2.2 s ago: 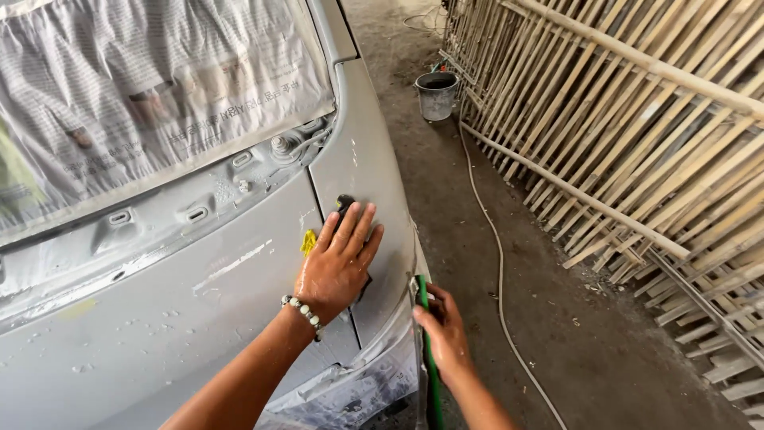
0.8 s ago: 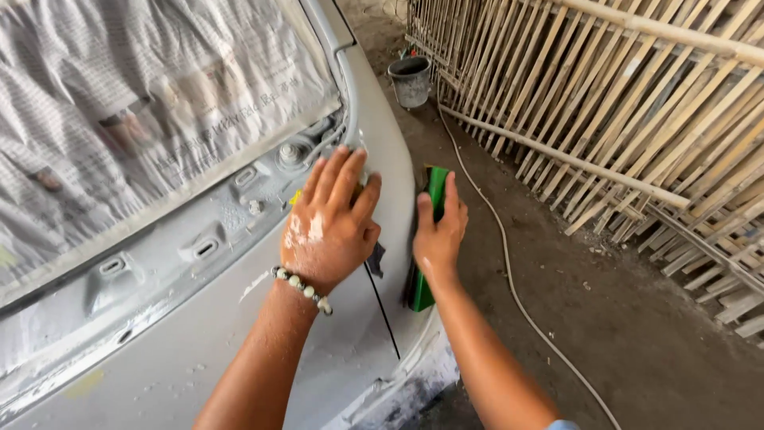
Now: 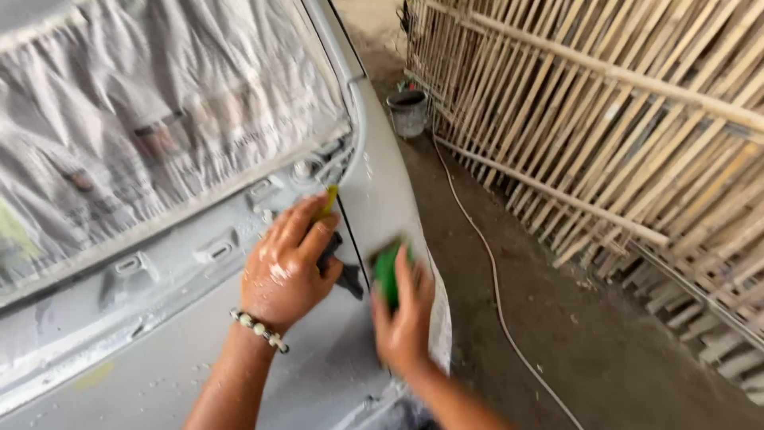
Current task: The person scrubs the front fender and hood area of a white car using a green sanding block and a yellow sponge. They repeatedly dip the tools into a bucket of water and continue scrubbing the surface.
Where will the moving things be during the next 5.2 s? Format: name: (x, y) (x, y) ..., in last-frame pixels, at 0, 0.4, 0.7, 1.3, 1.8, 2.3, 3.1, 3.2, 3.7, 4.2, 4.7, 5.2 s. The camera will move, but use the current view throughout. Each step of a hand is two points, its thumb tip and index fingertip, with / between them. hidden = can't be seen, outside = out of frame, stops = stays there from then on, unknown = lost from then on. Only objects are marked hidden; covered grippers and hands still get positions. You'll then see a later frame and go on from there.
green sanding block with sandpaper: (388, 287) (388, 282) (384, 256) (375, 184) (382, 194) (368, 163) (364, 204) (369, 206) (373, 219) (384, 209) (373, 226) (374, 187)
yellow and black sponge cloth: (332, 233) (327, 225) (326, 224) (323, 223) (340, 237) (308, 221) (306, 213) (303, 217) (355, 222) (338, 217) (334, 213) (340, 200)
left hand: (323, 252)/(332, 215) (324, 244)/(332, 209) (322, 242)/(330, 203) (323, 245)/(322, 191) (335, 237)/(334, 193) (343, 227)/(347, 189) (403, 230)/(334, 161) (395, 228)/(339, 166) (398, 254)/(333, 166) (343, 247)/(356, 186) (341, 241)/(342, 193) (351, 231)/(346, 186)
right hand: (377, 292)/(405, 251) (384, 263)/(411, 222) (363, 270)/(381, 224) (352, 158)/(371, 110) (353, 201)/(370, 140) (338, 129)/(347, 90) (335, 213)/(355, 156) (333, 216)/(358, 157) (359, 206)/(360, 169) (357, 168)/(368, 128) (355, 196)/(370, 151) (348, 162)/(355, 120)

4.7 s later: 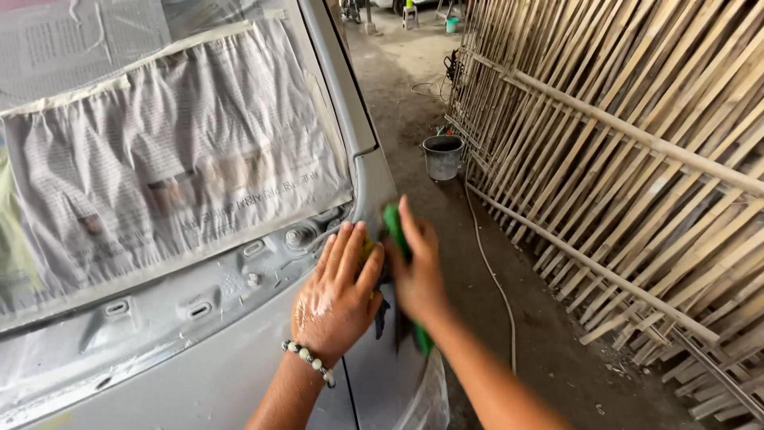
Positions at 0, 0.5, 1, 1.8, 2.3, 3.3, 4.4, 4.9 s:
green sanding block with sandpaper: (405, 275) (410, 235) (399, 185) (420, 259) (413, 265) (416, 310) (425, 332) (417, 338)
yellow and black sponge cloth: (370, 263) (377, 249) (376, 259) (394, 279) (391, 268) (390, 270) (391, 267) (394, 277)
left hand: (373, 289)/(379, 246) (383, 279)/(383, 238) (382, 265)/(370, 237) (397, 281)/(385, 246) (398, 283)/(386, 222) (396, 282)/(389, 232) (399, 277)/(388, 231) (400, 293)/(403, 259)
right hand: (391, 244)/(409, 204) (387, 209)/(398, 171) (375, 199)/(385, 153) (409, 267)/(413, 222) (396, 249)/(399, 216) (398, 274)/(404, 246) (419, 294)/(416, 261) (394, 293)/(405, 267)

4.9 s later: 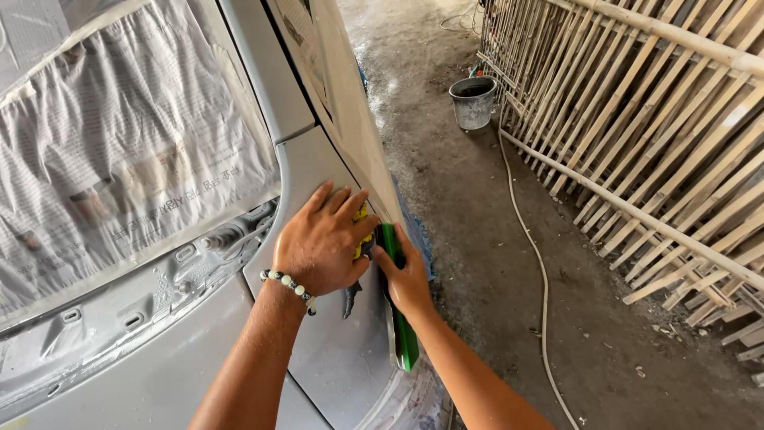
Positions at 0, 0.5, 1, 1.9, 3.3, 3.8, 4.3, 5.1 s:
green sanding block with sandpaper: (398, 296) (385, 324) (395, 292) (355, 245) (365, 184) (375, 200) (397, 212) (359, 203)
yellow and black sponge cloth: (361, 236) (359, 246) (359, 239) (309, 262) (363, 220) (351, 236) (375, 258) (394, 261)
left hand: (365, 253)/(372, 218) (362, 266)/(366, 220) (364, 250)/(365, 206) (326, 270)/(318, 241) (366, 206)/(327, 199) (374, 214)/(345, 212) (378, 239)/(354, 230) (358, 239)/(354, 226)
right hand: (377, 250)/(396, 224) (371, 293)/(391, 257) (381, 240)/(396, 220) (342, 257)/(350, 208) (369, 189)/(349, 148) (387, 233)/(369, 155) (408, 238)/(380, 154) (366, 232)/(353, 181)

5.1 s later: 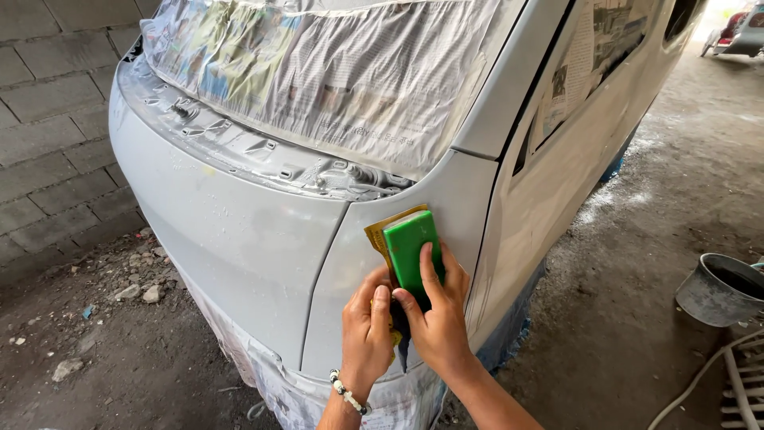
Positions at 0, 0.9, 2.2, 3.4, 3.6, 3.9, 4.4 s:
green sanding block with sandpaper: (415, 263) (374, 383) (337, 362) (353, 376) (354, 376) (345, 359) (345, 378)
yellow and black sponge cloth: (394, 332) (340, 375) (326, 401) (328, 402) (329, 404) (344, 401) (329, 415)
left hand: (386, 288)/(394, 275) (346, 338)/(349, 337) (347, 349)/(301, 320) (347, 356)/(319, 316) (345, 352)/(317, 311) (346, 353)/(320, 315) (348, 374)/(331, 325)
right hand: (400, 289)/(426, 243) (402, 354)/(381, 348) (371, 384)/(361, 354) (393, 402)/(356, 360) (385, 384)/(359, 361) (355, 385)/(357, 346) (409, 331)/(368, 343)

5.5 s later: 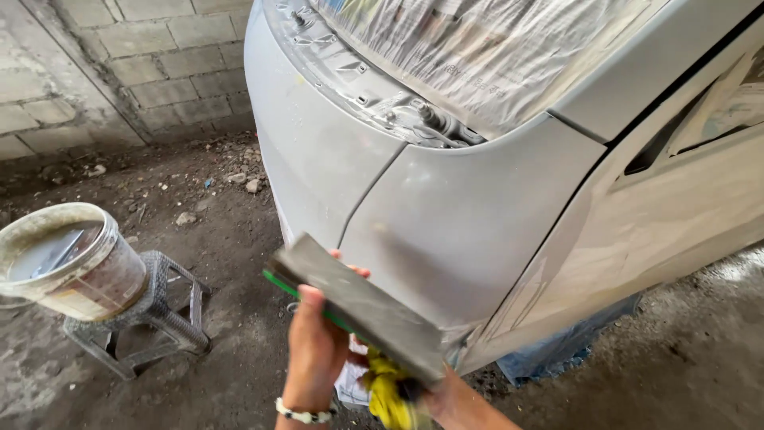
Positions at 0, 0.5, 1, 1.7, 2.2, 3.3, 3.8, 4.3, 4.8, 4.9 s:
green sanding block with sandpaper: (358, 311) (324, 345) (393, 295) (384, 302) (346, 273) (359, 282) (385, 296) (411, 314) (367, 280) (396, 307)
yellow and black sponge cloth: (392, 388) (458, 206) (413, 173) (382, 154) (382, 176) (385, 174) (383, 175) (384, 173) (372, 179) (397, 188)
left hand: (322, 287)/(343, 254) (288, 309)/(314, 302) (414, 281)/(358, 258) (385, 272)/(334, 262) (356, 249)/(313, 239) (370, 243)/(323, 233) (392, 239)/(338, 207) (378, 259)/(326, 246) (364, 252)/(313, 243) (361, 251)/(306, 246)
right hand: (400, 329)/(370, 329) (521, 73)/(515, 104) (385, 198)/(377, 160) (372, 162)/(355, 134) (369, 182)/(356, 158) (369, 179)/(356, 161) (365, 182)/(352, 163) (369, 183)/(357, 167) (377, 234)/(352, 189) (414, 256)/(371, 207)

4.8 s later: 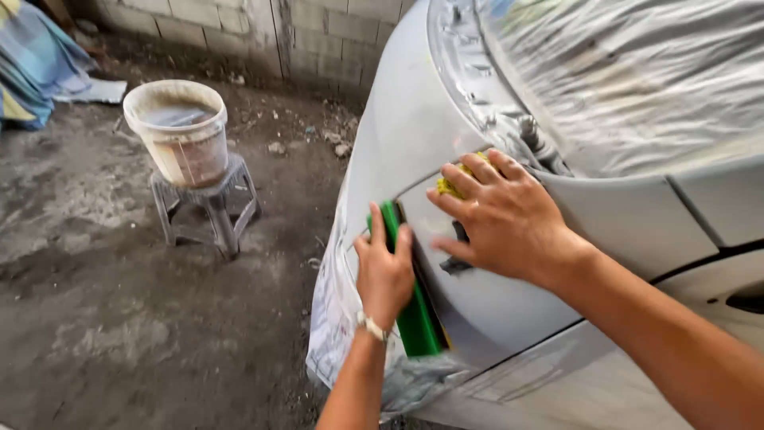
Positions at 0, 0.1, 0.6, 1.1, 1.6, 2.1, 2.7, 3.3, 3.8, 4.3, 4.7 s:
green sanding block with sandpaper: (407, 278) (422, 313) (425, 313) (424, 268) (512, 316) (455, 262) (475, 308) (508, 347) (465, 329) (425, 301) (440, 318)
yellow and black sponge cloth: (457, 191) (475, 208) (475, 221) (471, 193) (564, 191) (563, 200) (567, 194) (580, 198) (542, 241) (560, 244) (567, 230)
left hand: (417, 252)/(378, 225) (416, 250)/(373, 223) (446, 286)/(403, 250) (426, 226)/(382, 208) (528, 281)/(477, 251) (467, 227)/(418, 205) (477, 268)/(427, 245) (490, 295)/(437, 277) (473, 297)/(426, 280) (421, 264)/(371, 255) (434, 285)/(386, 277)
right hand: (437, 240)/(435, 192) (461, 274)/(444, 213) (482, 267)/(454, 226) (471, 218)/(458, 202) (552, 224)/(534, 193) (551, 228)/(537, 203) (560, 228)/(543, 196) (573, 225)/(553, 201) (536, 275)/(514, 233) (543, 278)/(521, 246) (558, 275)/(536, 228)

